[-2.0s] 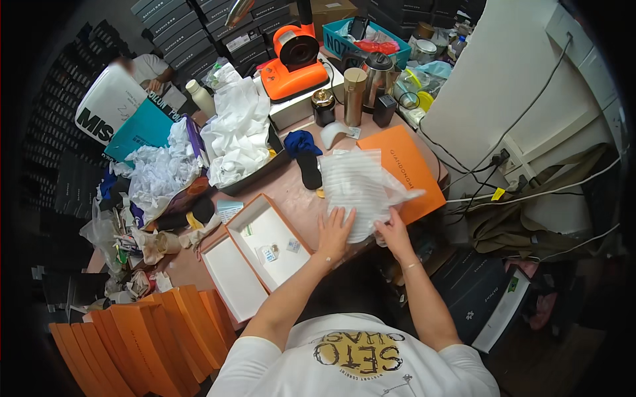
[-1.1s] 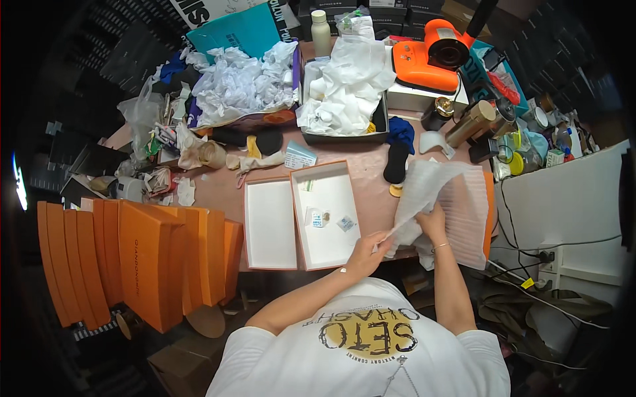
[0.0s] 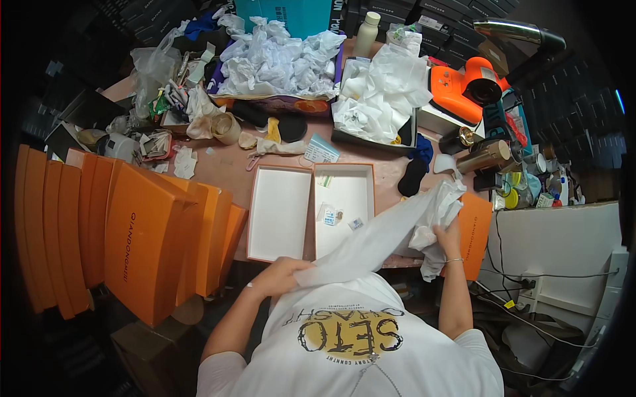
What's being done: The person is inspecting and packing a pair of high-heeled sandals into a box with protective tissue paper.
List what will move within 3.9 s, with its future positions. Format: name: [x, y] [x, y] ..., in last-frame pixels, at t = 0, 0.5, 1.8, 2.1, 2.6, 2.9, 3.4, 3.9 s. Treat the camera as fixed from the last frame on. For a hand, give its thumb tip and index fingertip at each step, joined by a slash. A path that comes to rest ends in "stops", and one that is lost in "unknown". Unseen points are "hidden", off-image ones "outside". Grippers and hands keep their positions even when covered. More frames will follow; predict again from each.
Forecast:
white ribbed foam sheet: [370, 241] [358, 253] [352, 221] [338, 221] [321, 230] [335, 221] [352, 219] [371, 224]
white shoe dust bag: [439, 208] [429, 216] [426, 214] [422, 214] [408, 223] [343, 214] [340, 216] [354, 216]
left hand: [304, 275]/[313, 271] [312, 267]/[319, 258] [267, 208]/[274, 207] [257, 194]/[270, 210] [239, 197]/[238, 208] [262, 192]/[257, 204] [319, 226]/[306, 208] [316, 219]/[317, 207]
right hand: [436, 224]/[454, 207] [341, 212]/[340, 203] [425, 210]/[433, 211] [428, 204]/[436, 197] [410, 211]/[409, 193] [323, 216]/[328, 193] [386, 231]/[393, 217] [384, 216]/[379, 207]

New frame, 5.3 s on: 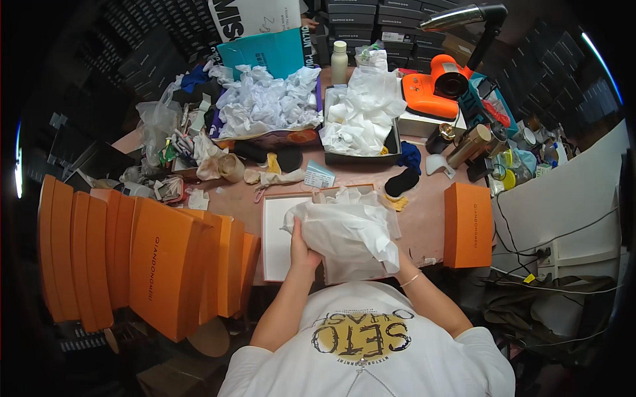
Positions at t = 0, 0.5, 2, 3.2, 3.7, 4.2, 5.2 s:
white shoe dust bag: [353, 198] [353, 198] [353, 198] [353, 198] [345, 226] [318, 197] [347, 265]
white shoe dust bag: [343, 230] [310, 241] [337, 250] [297, 208] [288, 216] [282, 229] [282, 229]
left hand: [293, 216]/[313, 210] [274, 228]/[292, 217] [291, 235]/[296, 227] [285, 239]/[284, 234] [298, 246]/[295, 238] [316, 240]/[321, 231] [291, 263]/[294, 258]
right hand: [372, 236]/[363, 229] [356, 244]/[352, 236] [356, 263]/[346, 247] [438, 247]/[440, 233] [339, 246]/[349, 228] [351, 230]/[358, 217] [359, 292]/[348, 262]

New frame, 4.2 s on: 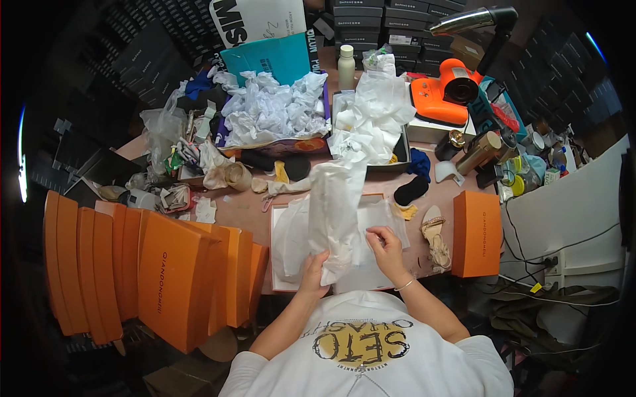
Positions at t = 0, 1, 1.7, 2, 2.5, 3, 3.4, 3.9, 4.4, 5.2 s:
white shoe dust bag: [335, 216] [339, 289] [360, 226] [322, 227] [367, 234] [384, 268] [364, 249] [392, 84] [387, 108] [392, 111]
white shoe dust bag: [293, 236] [293, 236] [293, 236] [293, 236] [306, 219] [351, 295] [355, 282] [381, 102] [379, 122] [385, 122]
beige high-heeled sandal: hidden [370, 305] [425, 237] [409, 240] [419, 238] stops
left hand: [328, 251]/[333, 241] [303, 272]/[306, 267] [348, 264]/[350, 257] [285, 254]/[284, 250] [324, 259]/[324, 258] [348, 269]/[348, 244] [345, 259]/[345, 243] [381, 203]/[378, 192] [353, 240]/[349, 232] [375, 261]/[374, 250]
right hand: [364, 241]/[370, 227] [371, 305]/[360, 274] [438, 255]/[439, 243] [418, 254]/[423, 244] [384, 270]/[377, 253] [361, 291]/[359, 278] [370, 271]/[371, 258] [400, 122]/[397, 112] [383, 135]/[385, 134] [430, 206]/[435, 191]

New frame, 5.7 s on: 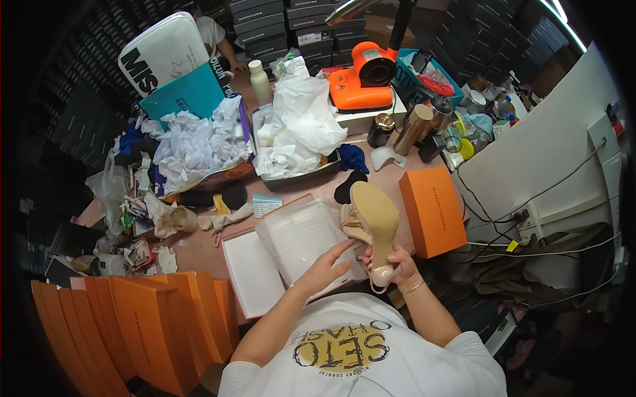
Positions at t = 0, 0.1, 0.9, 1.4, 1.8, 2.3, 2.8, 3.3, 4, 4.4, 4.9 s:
beige high-heeled sandal: [378, 230] [338, 250] [283, 268] [292, 295] [290, 293] [294, 293] [283, 296] [273, 302] [265, 295] [260, 293] [232, 282]
beige high-heeled sandal: [353, 226] [353, 226] [372, 233] [307, 272] stops
small yellow cloth: [350, 210] [350, 210] [350, 210] [350, 210] [350, 210] [347, 206] [317, 188] [322, 188] [328, 187] stops
small yellow cloth: [221, 204] [221, 204] [221, 204] [221, 204] [221, 204] [221, 204] [221, 204] [220, 202] [262, 198] hidden hidden
round beige sponge pad: [205, 222] [205, 222] [205, 222] [205, 222] [205, 222] [205, 222] [205, 222] [205, 222] [205, 222] [205, 222] [215, 232]
left hand: [347, 264]/[349, 244] [342, 267]/[352, 250] [298, 261]/[298, 252] [300, 301]/[305, 298] [301, 303]/[306, 299] [307, 303]/[310, 298] [298, 301]/[302, 296] [291, 307]/[295, 304] [279, 295]/[281, 287] [280, 299]/[281, 295] [249, 282]/[252, 279]
right hand: [390, 257]/[369, 242] [359, 278]/[340, 262] [378, 244]/[379, 233] [321, 247]/[321, 232] [328, 246]/[326, 240] [350, 198]/[344, 198] [305, 188]/[302, 180] [221, 209]/[224, 207] [270, 203]/[264, 195] [213, 225]/[211, 225] [209, 228]/[204, 223]

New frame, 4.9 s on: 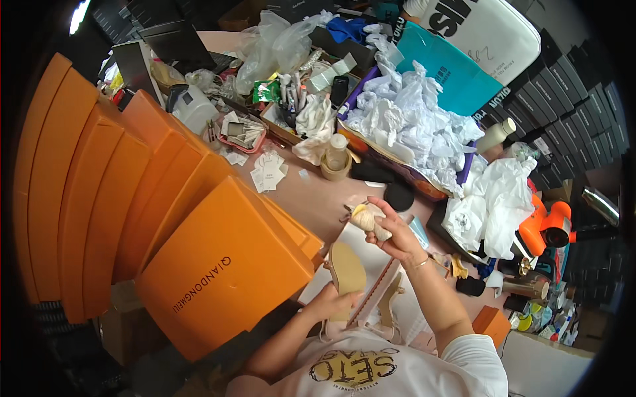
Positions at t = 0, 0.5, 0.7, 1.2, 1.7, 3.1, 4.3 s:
beige high-heeled sandal: [345, 281] [357, 298] [358, 303] [356, 303] [355, 302] [344, 320] [396, 342]
round beige sponge pad: [369, 218] [383, 278] [372, 279] [397, 267] [379, 278] [399, 185] [412, 326]
small clear plastic bottle: [337, 154] [337, 154] [337, 154] [337, 154] [337, 154] [356, 161] [458, 271]
left hand: [361, 295]/[361, 291] [370, 313]/[370, 310] [372, 317]/[371, 313] [369, 321]/[373, 314] [370, 318]/[370, 316] [350, 328]/[362, 323] [398, 363]/[406, 346]
right hand: [376, 217]/[368, 200] [384, 283]/[382, 263] [377, 291]/[377, 271] [404, 271]/[397, 259] [379, 283]/[374, 268] [395, 177]/[397, 173] [412, 342]/[419, 333]

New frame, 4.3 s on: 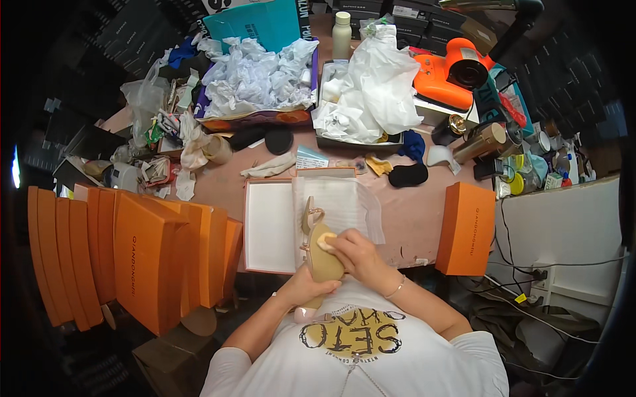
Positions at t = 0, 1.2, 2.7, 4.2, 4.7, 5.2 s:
beige high-heeled sandal: [323, 264] [301, 264] [299, 265] [294, 264] [285, 263] [282, 263]
round beige sponge pad: [327, 241] [307, 272] [303, 274] [285, 271] [285, 286] [289, 265]
left hand: [338, 286]/[341, 266] [318, 282]/[319, 260] [316, 287]/[316, 264] [263, 272]/[311, 257] [246, 253]/[294, 244] [251, 260]/[293, 249]
right hand: [336, 258]/[329, 244] [317, 272]/[307, 260] [314, 282]/[301, 273] [299, 272]/[284, 264] [302, 294]/[292, 290] [304, 272]/[289, 261]

